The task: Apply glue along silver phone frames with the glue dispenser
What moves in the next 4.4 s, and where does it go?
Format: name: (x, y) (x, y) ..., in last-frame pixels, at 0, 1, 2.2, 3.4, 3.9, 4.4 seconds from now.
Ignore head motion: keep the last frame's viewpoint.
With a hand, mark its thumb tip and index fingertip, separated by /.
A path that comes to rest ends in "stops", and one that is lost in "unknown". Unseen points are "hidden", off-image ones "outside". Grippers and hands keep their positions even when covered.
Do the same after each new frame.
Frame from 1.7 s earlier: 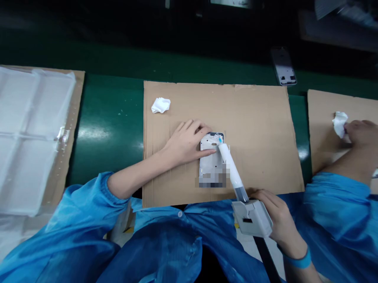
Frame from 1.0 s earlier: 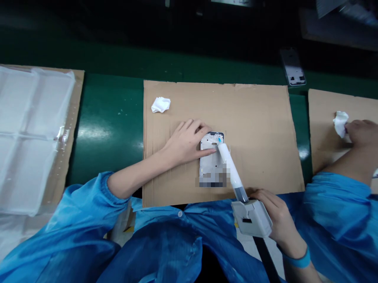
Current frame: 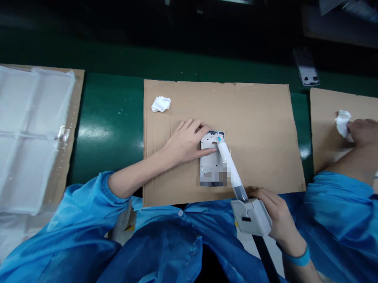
glue dispenser gun with white tube: (240, 193) (240, 192) (274, 128) (292, 150) (298, 156) hidden
silver phone frame: (213, 159) (213, 159) (239, 63) stops
silver phone frame: hidden hidden outside hidden (194, 164) (214, 164)
left hand: (214, 149)/(211, 133) (214, 148)/(210, 132) (102, 96)/(92, 80) unknown
right hand: (249, 204)/(248, 203) (247, 205)/(247, 201) (253, 173)/(255, 154) (265, 159)/(263, 149) (270, 164)/(265, 153) unknown

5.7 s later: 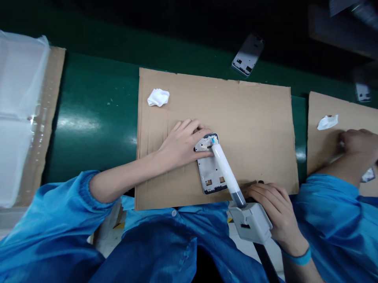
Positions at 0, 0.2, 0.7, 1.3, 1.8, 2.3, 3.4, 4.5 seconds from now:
right hand: (255, 207)/(244, 195) (254, 207)/(244, 196) (253, 205)/(245, 196) (251, 202)/(248, 200) (252, 201)/(248, 200) (251, 202)/(248, 201) stops

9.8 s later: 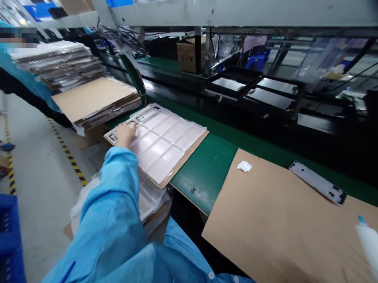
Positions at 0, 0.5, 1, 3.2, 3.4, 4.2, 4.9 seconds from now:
silver phone frame: (118, 133) (154, 134) (217, 137) (285, 222) stops

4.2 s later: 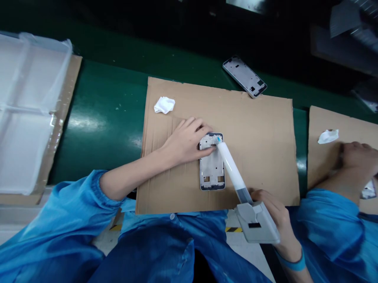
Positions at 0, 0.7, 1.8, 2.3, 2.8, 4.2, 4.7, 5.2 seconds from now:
glue dispenser gun with white tube: (244, 197) (244, 195) hidden (254, 157) (250, 154) (255, 204) (237, 198) (237, 196)
crumpled white cloth: (164, 105) (164, 105) (198, 119) (210, 127) (211, 128) (162, 105) stops
left hand: (212, 147)/(211, 135) (213, 147)/(211, 136) (194, 119)/(193, 120) (205, 127)/(204, 129) (208, 126)/(205, 128) (209, 152)/(204, 134) stops

